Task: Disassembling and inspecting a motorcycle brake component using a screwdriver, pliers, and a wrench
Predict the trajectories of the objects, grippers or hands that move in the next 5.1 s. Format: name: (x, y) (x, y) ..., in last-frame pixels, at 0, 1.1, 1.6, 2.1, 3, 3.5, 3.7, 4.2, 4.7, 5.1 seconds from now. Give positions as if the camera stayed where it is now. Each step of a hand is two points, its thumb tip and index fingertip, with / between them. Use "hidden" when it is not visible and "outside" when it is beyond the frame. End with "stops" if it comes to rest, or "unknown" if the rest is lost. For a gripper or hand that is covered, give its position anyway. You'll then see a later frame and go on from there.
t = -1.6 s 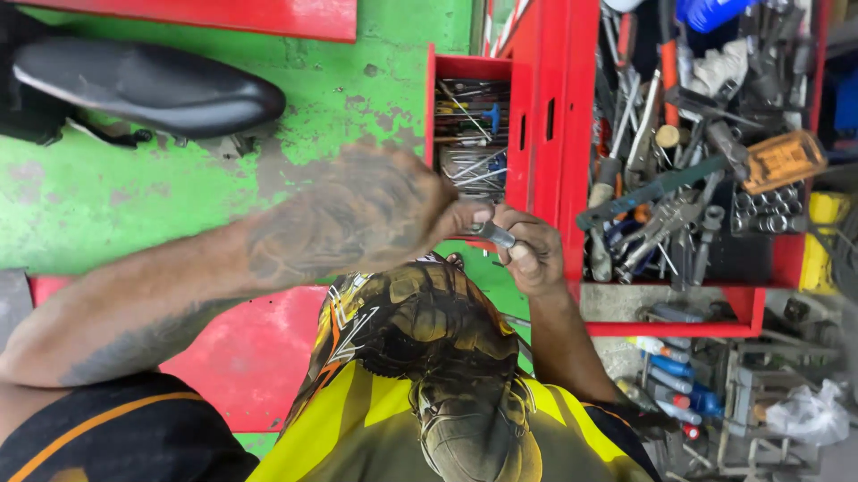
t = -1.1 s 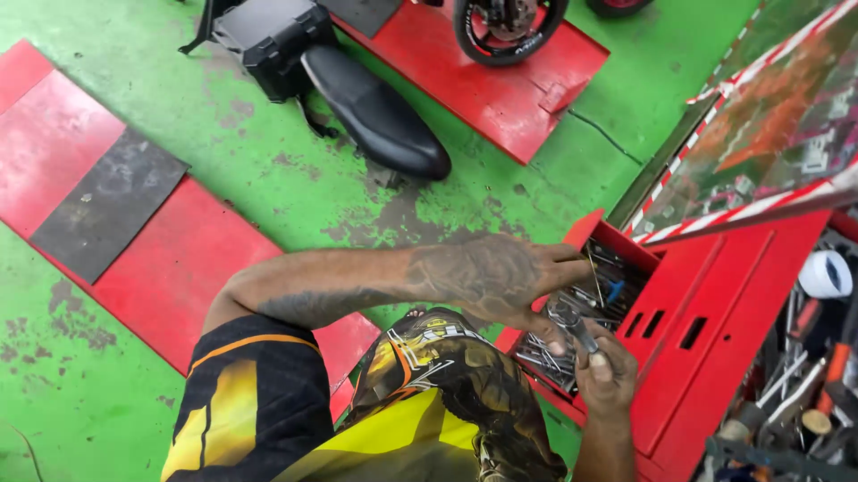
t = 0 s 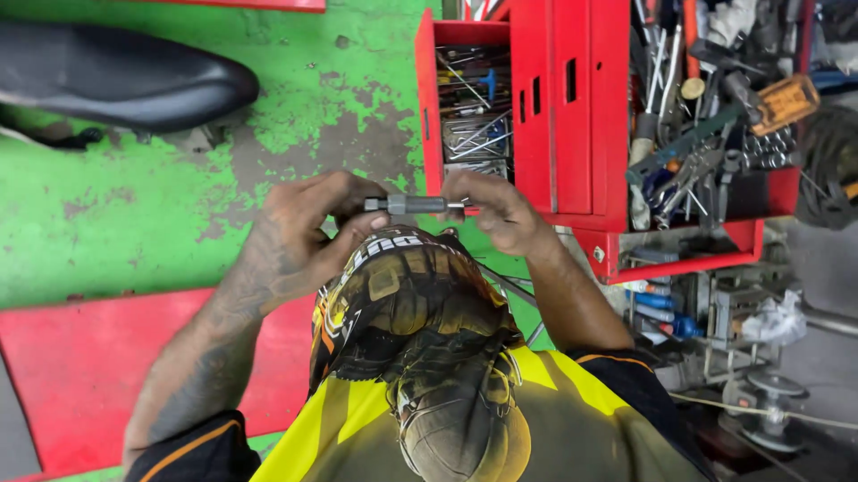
threaded chain breaker bolt with hex nut: (409, 205) (507, 211) (550, 220) (597, 207) (643, 223) (647, 217) (643, 218) (629, 212) (648, 205) (642, 200)
chain breaker body with handle: (729, 171) (729, 171) (729, 171) (729, 171) (729, 171) (729, 171) (729, 171) (729, 171) (740, 190) (648, 212)
left hand: (388, 219)/(387, 197) (483, 212)/(485, 196) (548, 221)/(554, 203) (591, 205)/(586, 193) (638, 231)/(621, 208) (641, 220)/(623, 210) (639, 231)/(640, 208) (627, 222)/(631, 204) (647, 214)/(640, 200) (637, 212)/(633, 196)
right hand: (471, 225)/(444, 204) (514, 222)/(517, 201) (584, 237)/(550, 216) (592, 223)/(595, 205) (641, 232)/(650, 217) (654, 232)/(660, 218) (663, 230)/(664, 206) (732, 203)/(750, 190) (732, 204)/(732, 191) (651, 221)/(644, 196)

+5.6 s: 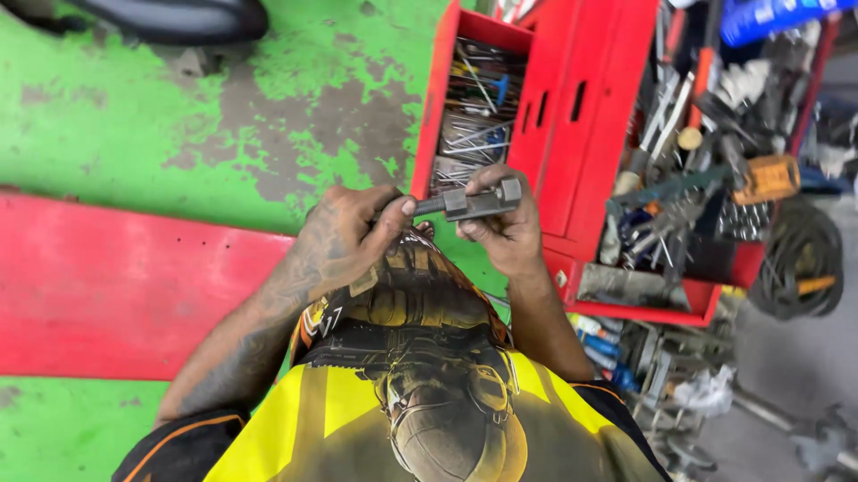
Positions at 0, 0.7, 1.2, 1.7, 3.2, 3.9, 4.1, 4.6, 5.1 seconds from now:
threaded chain breaker bolt with hex nut: (448, 205) (289, 144) (286, 119) (310, 149) (491, 367) (546, 275) (559, 223) (592, 196) (638, 209)
chain breaker body with handle: (493, 199) (336, 124) (343, 89) (362, 120) (531, 376) (589, 290) (612, 235) (645, 210) (688, 230)
left hand: (407, 201)/(404, 220) (268, 165)/(254, 152) (230, 175)/(234, 133) (238, 171)/(282, 203) (487, 360)/(472, 346) (529, 279)/(524, 274) (537, 230)/(544, 218) (572, 184)/(566, 186) (625, 210)/(622, 194)
right hand: (463, 219)/(482, 179) (319, 143)/(330, 114) (322, 116)/(336, 83) (344, 141)/(353, 111) (490, 379)/(519, 358) (543, 286)/(568, 270) (569, 234)/(590, 222) (597, 215)/(630, 206) (640, 225)/(669, 218)

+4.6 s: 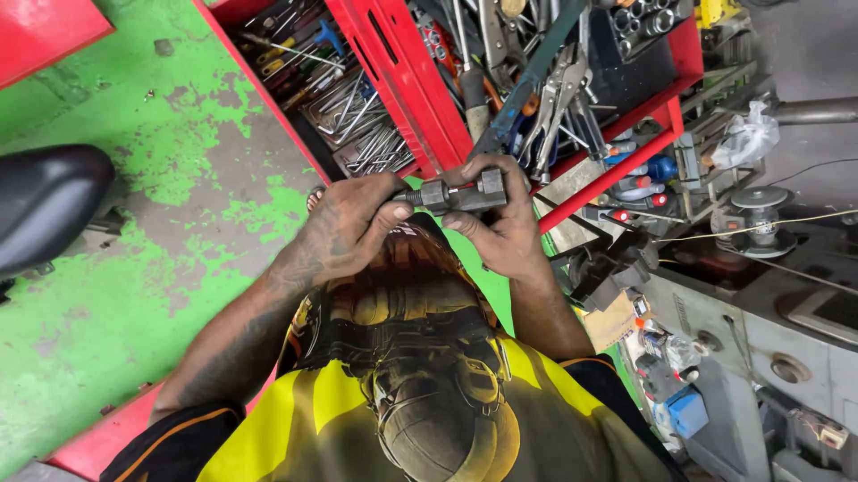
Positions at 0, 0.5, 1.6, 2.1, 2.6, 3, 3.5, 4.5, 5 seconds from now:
threaded chain breaker bolt with hex nut: (430, 197) (485, 167) (514, 178) (615, 178) (634, 189) (641, 186) (685, 163) (632, 143) (691, 168)
chain breaker body with handle: (479, 191) (535, 163) (555, 170) (658, 199) (670, 216) (673, 218) (721, 185) (680, 197) (663, 192)
long steel open-end wrench: (585, 54) (585, 54) (585, 54) (585, 54) (585, 54) (587, 81) (689, 103) (600, 164) (549, 77)
left hand: (401, 206)/(405, 197) (472, 182)/(462, 160) (494, 199)/(487, 160) (504, 123)/(501, 84) (580, 98)/(651, 54) (579, 67)/(569, 65) (666, 129)/(719, 68) (595, 165)/(617, 167) (489, 5)/outside
right hand: (445, 217)/(472, 177) (497, 184)/(524, 147) (540, 187)/(547, 158) (635, 200)/(650, 192) (654, 210)/(661, 206) (662, 210)/(666, 209) (715, 190)/(712, 173) (639, 177)/(675, 183) (707, 190)/(680, 165)

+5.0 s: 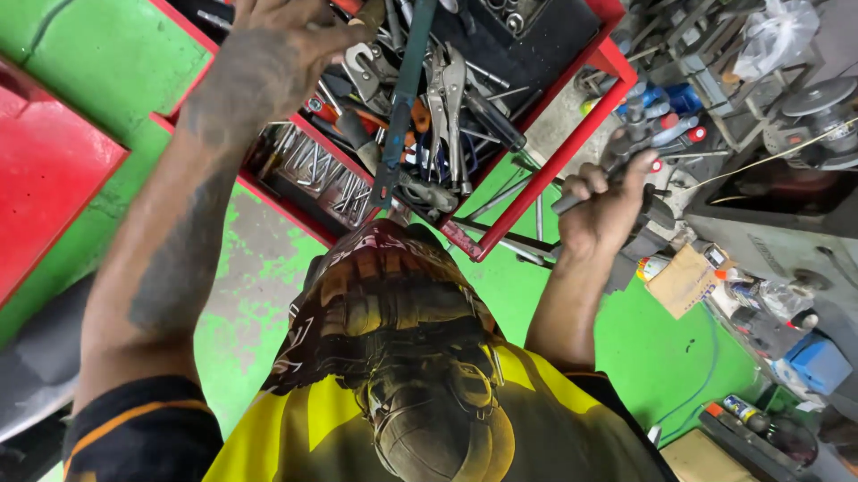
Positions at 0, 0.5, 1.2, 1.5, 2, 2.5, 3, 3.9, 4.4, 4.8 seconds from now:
threaded chain breaker bolt with hex nut: (630, 137) (652, 122) (678, 144) (665, 224) (533, 288) (450, 291) (454, 307) (461, 233) (484, 256) (457, 224)
chain breaker body with handle: (607, 171) (630, 155) (638, 174) (620, 244) (511, 307) (480, 323) (491, 337) (507, 228) (557, 276) (514, 213)
red drawer of hex keys and screwdrivers: (298, 167) (298, 167) (320, 131) hidden hidden hidden hidden hidden hidden hidden
red drawer of wrenches and sockets: hidden hidden hidden (296, 126) (261, 154) (238, 160) stops
silver combination wrench, medium: hidden hidden hidden hidden (279, 156) (279, 156) (311, 151) (428, 354) (454, 397) (411, 286)
long steel open-end wrench: (400, 114) (360, 46) stops
left hand: (339, 58)/(369, 35) (136, 22)/(133, 6) (286, 112)/(299, 104) (299, 104)/(304, 113) (234, 202)/(234, 216) (319, 188)/(317, 177) (335, 189)/(332, 178) (410, 299)/(416, 325) (424, 321)/(434, 361) (399, 277)/(406, 282)
right hand: (652, 159)/(621, 135) (653, 158)/(631, 133) (687, 176)/(652, 139) (671, 259)/(640, 210) (524, 323)/(528, 284) (457, 321)/(477, 314) (462, 328)/(493, 326) (501, 243)/(491, 224) (489, 286)/(556, 251) (505, 235)/(504, 199)

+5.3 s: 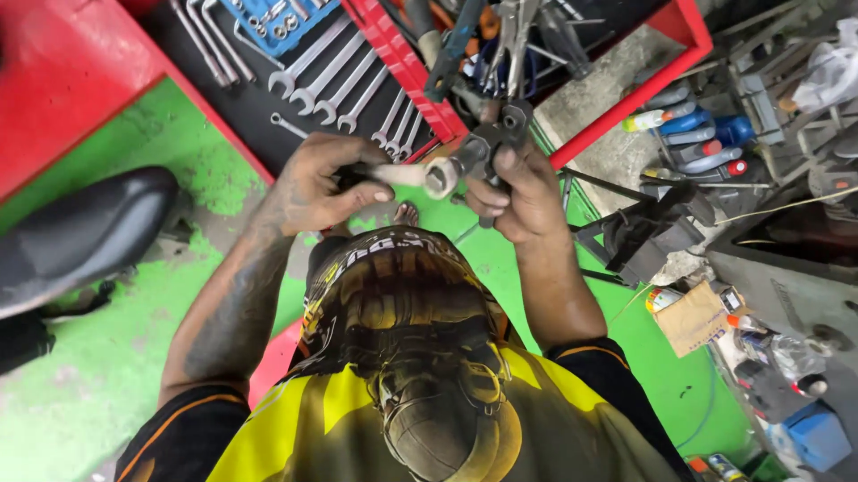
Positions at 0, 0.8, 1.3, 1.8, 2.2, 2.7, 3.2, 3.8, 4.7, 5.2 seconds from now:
threaded chain breaker bolt with hex nut: (463, 159) (541, 185) (502, 166) (463, 111) (449, 128) (468, 115) (435, 183) (554, 123) (458, 108) (401, 99)
chain breaker body with handle: (505, 131) (579, 187) (550, 170) (528, 106) (532, 122) (504, 86) (476, 126) (553, 153) (463, 107) (408, 79)
silver combination wrench, medium: (386, 174) (389, 96) (379, 107) (379, 107) (379, 107) (379, 107) (379, 107) (379, 107) (338, 157) (279, 190)
silver combination wrench, larger: (366, 98) (366, 98) (338, 127) (416, 172) (423, 185) (398, 158) (367, 179) (339, 125) (367, 87) (367, 87)
left hand: (387, 195)/(387, 172) (373, 101)/(376, 88) (336, 158)/(331, 164) (395, 198)/(405, 234) (408, 203)/(419, 235) (381, 180)/(373, 196) (357, 185)/(351, 188) (336, 139)/(337, 126) (352, 171)/(355, 134) (276, 181)/(302, 183)
right hand: (507, 141)/(479, 141) (556, 202)/(561, 188) (546, 175)/(547, 169) (507, 129)/(515, 103) (494, 139)/(526, 106) (521, 106)/(485, 101) (480, 148)/(455, 108) (585, 126)/(542, 128) (561, 35)/(541, 84) (435, 63)/(399, 102)

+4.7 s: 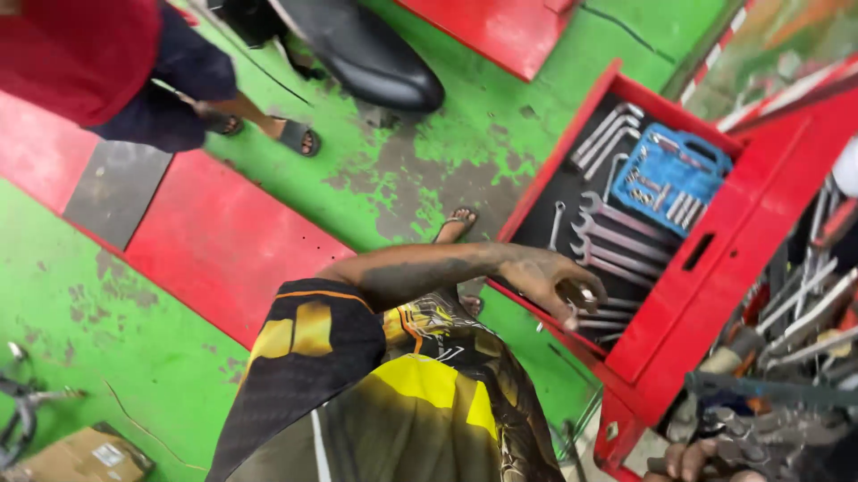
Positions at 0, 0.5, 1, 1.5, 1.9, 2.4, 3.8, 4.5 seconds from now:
threaded chain breaker bolt with hex nut: (695, 415) (682, 364) (654, 379) (650, 389) (643, 392) (668, 464) outside (688, 399)
chain breaker body with handle: (700, 421) (705, 367) (716, 385) (693, 386) (691, 387) (699, 472) outside (710, 470)
red drawer of wrenches and sockets: (623, 221) (623, 221) (623, 221) (623, 221) (623, 221) (623, 221) (623, 221) (622, 191)
silver combination wrench, medium: (576, 295) (588, 302) (609, 347) (597, 350) (600, 361) (574, 248) (600, 292) (600, 292)
left hand: (579, 318)/(601, 302) (610, 312)/(602, 321) (637, 366)/(603, 371) (631, 372)/(598, 374) (625, 380)/(594, 379) (597, 271)/(593, 256) (569, 276)/(588, 269) (530, 204)/(534, 197)
right hand: (762, 458)/(703, 447) (738, 395)/(677, 360) (719, 418)/(683, 373) (710, 420)/(651, 381) (713, 423)/(646, 385) outside/(679, 452) outside (688, 426)/(742, 481)

